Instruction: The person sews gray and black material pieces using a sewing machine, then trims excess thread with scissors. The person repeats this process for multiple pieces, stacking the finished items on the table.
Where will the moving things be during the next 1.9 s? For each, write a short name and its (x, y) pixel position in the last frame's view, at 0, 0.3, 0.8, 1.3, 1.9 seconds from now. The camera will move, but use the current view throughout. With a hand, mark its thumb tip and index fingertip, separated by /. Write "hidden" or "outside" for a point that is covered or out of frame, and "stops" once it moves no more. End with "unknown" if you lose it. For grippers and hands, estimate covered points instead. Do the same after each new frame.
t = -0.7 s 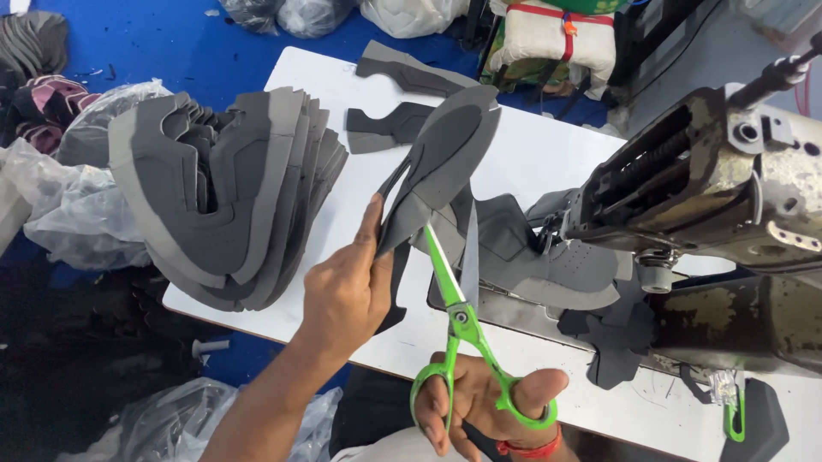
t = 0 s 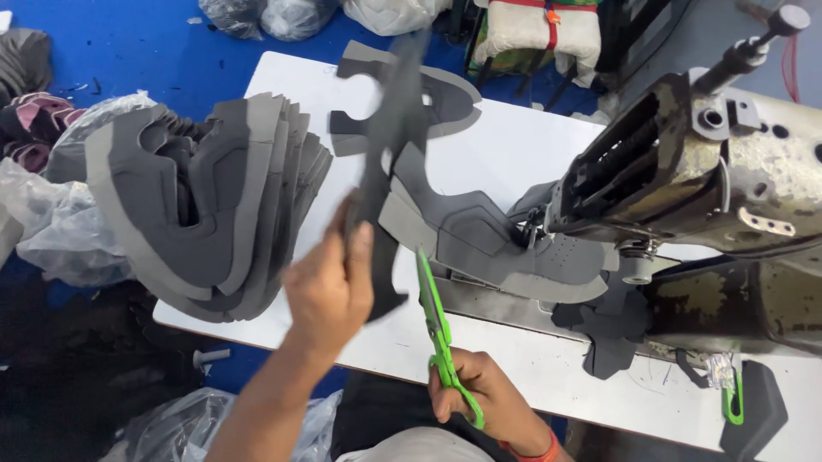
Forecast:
green-handled scissors: (443, 346) (480, 343) (489, 337) stops
gray and black shoe upper: (389, 167) (427, 72) hidden hidden hidden
gray and black shoe upper: (495, 246) (495, 246) (490, 211) (495, 184) (500, 176)
left hand: (372, 226)/(355, 194) (394, 211)/(376, 204) (499, 251)/(500, 274) (501, 246)/(499, 251) (504, 219)/(509, 233)
right hand: (432, 394)/(442, 397) (474, 383)/(502, 377) (562, 293)/(585, 255) (556, 273)/(573, 245) (563, 244)/(561, 245)

